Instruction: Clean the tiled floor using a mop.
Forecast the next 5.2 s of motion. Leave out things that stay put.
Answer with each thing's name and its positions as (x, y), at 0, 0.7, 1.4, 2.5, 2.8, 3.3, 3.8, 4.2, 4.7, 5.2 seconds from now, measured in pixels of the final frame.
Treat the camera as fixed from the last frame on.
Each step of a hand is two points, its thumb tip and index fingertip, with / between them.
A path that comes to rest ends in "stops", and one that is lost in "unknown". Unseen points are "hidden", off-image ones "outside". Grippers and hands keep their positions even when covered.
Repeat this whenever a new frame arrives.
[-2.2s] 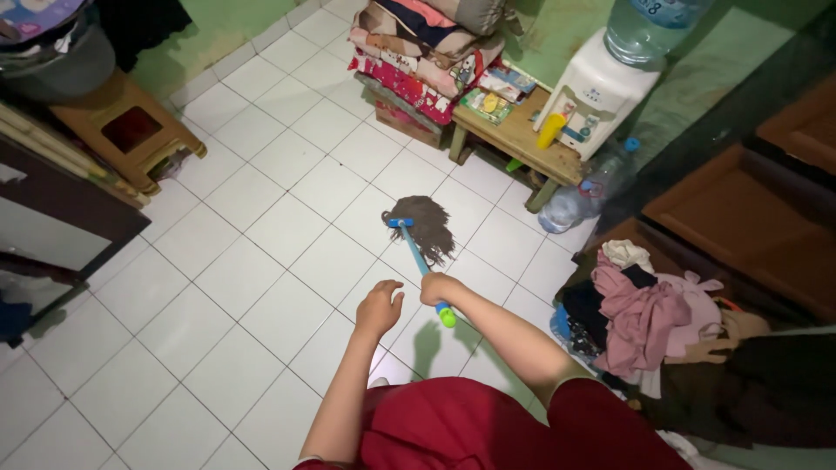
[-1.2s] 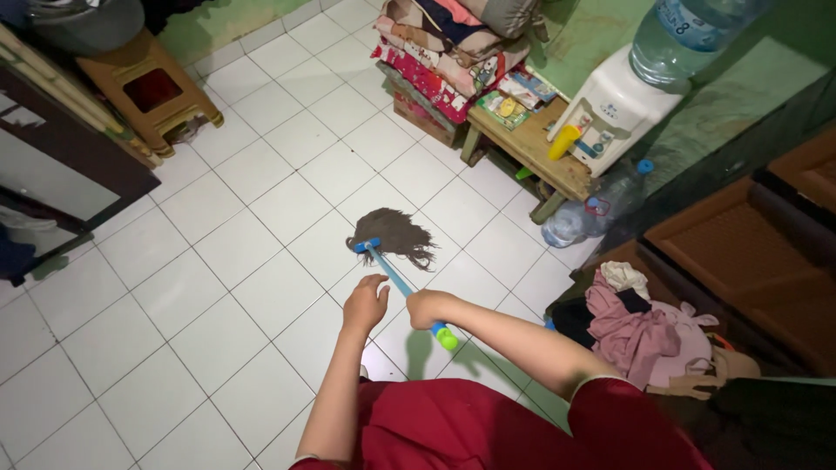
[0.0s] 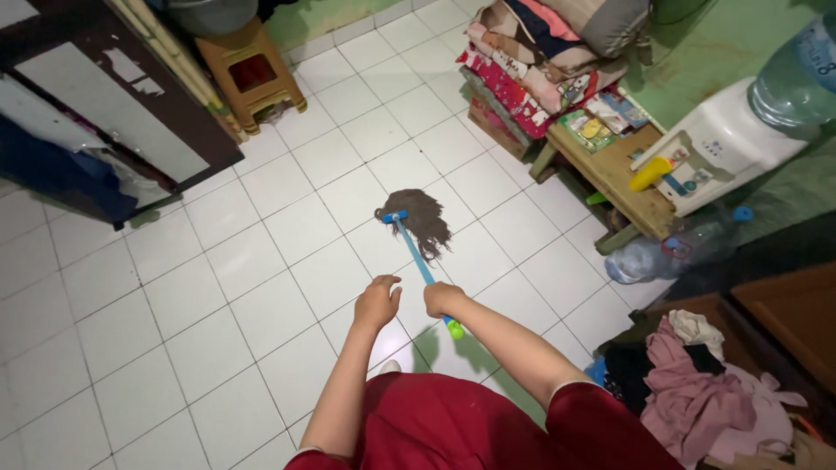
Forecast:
string mop with blue handle: (415, 253) (395, 271) (369, 282) (349, 270) (347, 269) (346, 268) (336, 274) (333, 279) (330, 282) (325, 294)
left hand: (398, 289)/(399, 280) (391, 299)/(391, 290) (368, 303)/(369, 293) (343, 308)/(343, 297) (343, 302)/(343, 293) (360, 290)/(361, 282) (356, 302)/(358, 284) (362, 308)/(360, 289) (365, 318)/(363, 301) (371, 319)/(364, 311)
right hand: (443, 309)/(440, 309) (427, 320)/(429, 320) (414, 328)/(410, 327) (376, 307)/(379, 305) (365, 304)/(372, 303) (360, 305)/(361, 292) (346, 320)/(351, 306) (352, 332)/(354, 319) (356, 336)/(350, 336) (355, 344)/(353, 344)

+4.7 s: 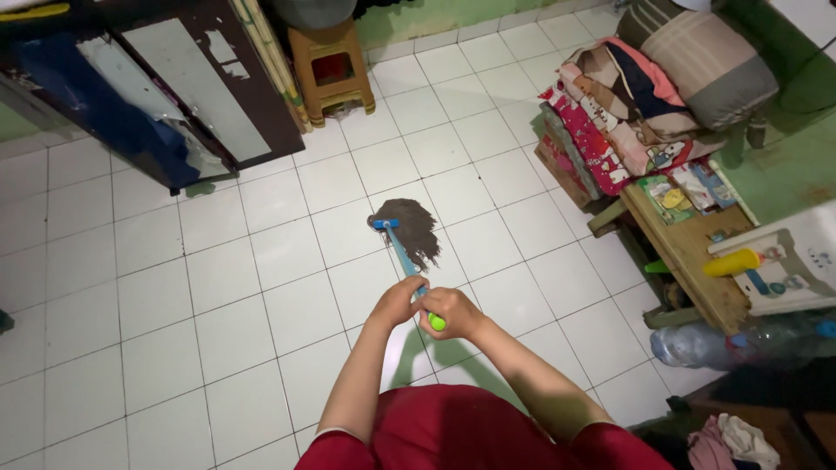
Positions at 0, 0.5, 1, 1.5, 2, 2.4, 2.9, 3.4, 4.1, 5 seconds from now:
string mop with blue handle: (405, 258) (398, 269) (396, 291) (400, 299) (381, 301) (355, 286) (338, 279) (330, 283) (301, 279) (266, 246)
left hand: (424, 301)/(426, 285) (430, 303)/(425, 294) (444, 308)/(434, 316) (445, 318)/(436, 320) (409, 315)/(402, 309) (382, 307)/(378, 299) (360, 309)/(365, 292) (365, 301)/(364, 288) (339, 298)/(336, 286) (304, 280)/(302, 264)
right hand: (423, 312)/(418, 312) (423, 319)/(421, 318) (434, 344)/(438, 346) (443, 348)/(451, 354) (410, 354)/(414, 345) (379, 346)/(376, 335) (361, 339)/(357, 330) (362, 322)/(362, 319) (327, 322)/(327, 321) (287, 294)/(285, 293)

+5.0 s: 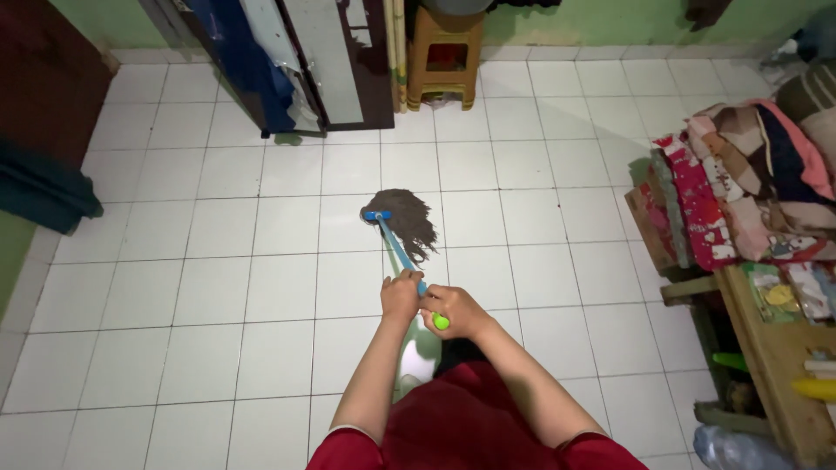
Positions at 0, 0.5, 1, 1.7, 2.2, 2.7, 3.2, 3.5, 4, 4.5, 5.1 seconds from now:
string mop with blue handle: (401, 253) (394, 208) (392, 172) (389, 128) (371, 111) (326, 88) (307, 89) (302, 93) (311, 105) (312, 131) (307, 137)
left hand: (421, 292)/(422, 275) (412, 239)/(415, 225) (411, 204)/(414, 193) (409, 164)/(410, 153) (392, 146)/(396, 137) (353, 120)/(355, 112) (340, 122)/(338, 117) (341, 124)/(338, 122) (343, 137)/(346, 137) (346, 167)/(346, 165) (342, 170)/(342, 169)
right hand: (424, 313)/(422, 311) (415, 246)/(414, 245) (419, 199)/(418, 201) (420, 153)/(417, 152) (401, 129)/(398, 129) (348, 95)/(346, 96) (323, 94)/(320, 95) (325, 99)/(322, 100) (328, 113)/(325, 114) (329, 148)/(325, 149) (323, 154)/(319, 154)

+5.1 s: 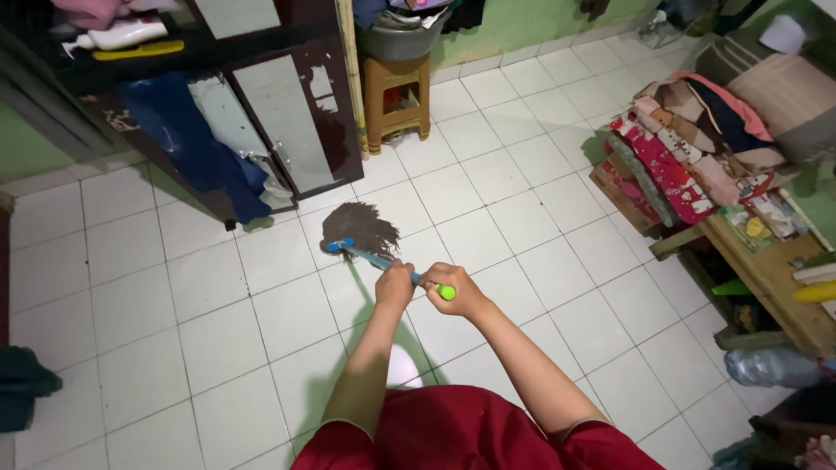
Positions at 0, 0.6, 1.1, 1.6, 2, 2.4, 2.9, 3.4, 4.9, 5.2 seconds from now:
string mop with blue handle: (379, 261) (330, 248) (303, 238) (284, 245) (278, 257) (283, 257) (294, 256) (295, 259) (240, 250) (229, 259)
left hand: (411, 277)/(409, 275) (362, 272)/(365, 267) (333, 269)/(339, 258) (329, 264)/(330, 263) (326, 276)/(324, 272) (331, 277)/(331, 268) (341, 277)/(341, 270) (340, 280)/(340, 274) (276, 276)/(284, 269) (270, 277)/(279, 270)
right hand: (428, 285)/(422, 285) (368, 277)/(361, 278) (319, 278)/(316, 276) (311, 271)/(313, 273) (307, 276)/(309, 279) (318, 275)/(323, 280) (324, 277)/(334, 281) (332, 277)/(335, 281) (251, 283)/(252, 285) (248, 282)/(251, 286)

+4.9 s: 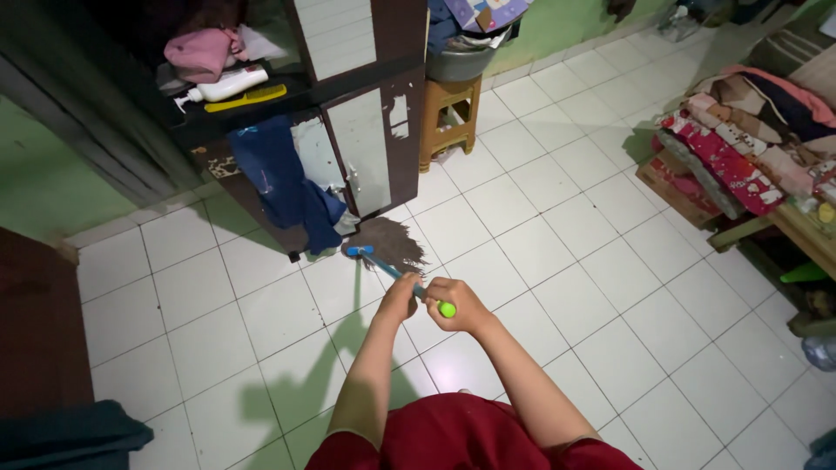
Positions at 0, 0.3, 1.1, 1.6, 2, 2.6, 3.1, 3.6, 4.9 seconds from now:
string mop with blue handle: (391, 270) (390, 280) (378, 297) (361, 284) (362, 292) (350, 322) (350, 325) (350, 318) (356, 312)
left hand: (410, 293)/(420, 286) (413, 295)/(422, 287) (406, 314)/(415, 305) (393, 302)/(399, 294) (397, 311)/(401, 301) (390, 335)/(393, 327) (378, 349)/(386, 339) (359, 326)/(364, 315) (346, 347)/(345, 348)
right hand: (430, 302)/(429, 304) (437, 302)/(438, 305) (435, 316)/(435, 320) (413, 303)/(413, 310) (417, 311)/(415, 316) (405, 338)/(408, 345) (393, 362)/(391, 367) (399, 366)/(372, 346) (378, 332)/(386, 340)

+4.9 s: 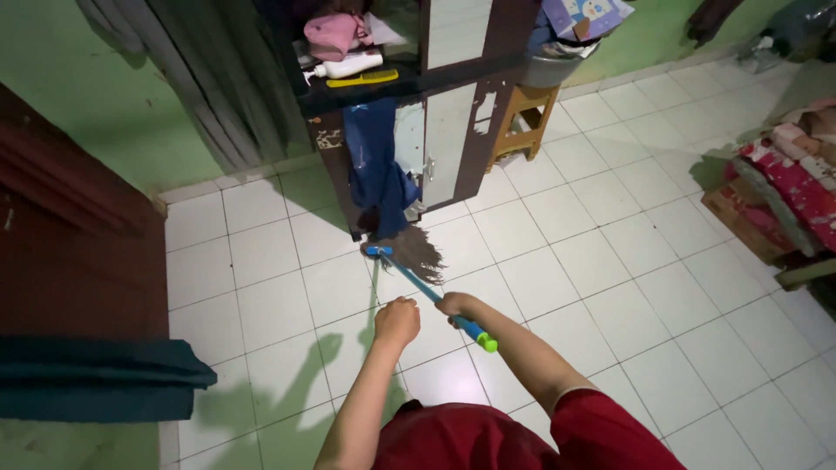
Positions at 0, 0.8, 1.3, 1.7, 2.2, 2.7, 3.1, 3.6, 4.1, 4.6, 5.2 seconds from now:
string mop with blue handle: (417, 282) (415, 291) (400, 296) (372, 295) (341, 301) (321, 292) (308, 279) (288, 258) (281, 233) (256, 212) (248, 191)
left hand: (416, 309)/(413, 310) (410, 316)/(408, 313) (390, 308)/(390, 307) (354, 307)/(354, 306) (326, 311)/(326, 308) (305, 316)/(305, 316) (291, 297)/(291, 299) (268, 267)/(269, 265) (256, 239)/(259, 240) (226, 216)/(227, 219) (211, 208)/(214, 208)
right hand: (436, 305)/(442, 314) (445, 329)/(448, 330) (430, 326)/(432, 329) (396, 328)/(402, 330) (362, 333)/(368, 337) (343, 326)/(350, 328) (330, 313)/(337, 314) (308, 286)/(316, 285) (296, 260)/(301, 264) (268, 236)/(275, 240) (256, 223)/(260, 230)

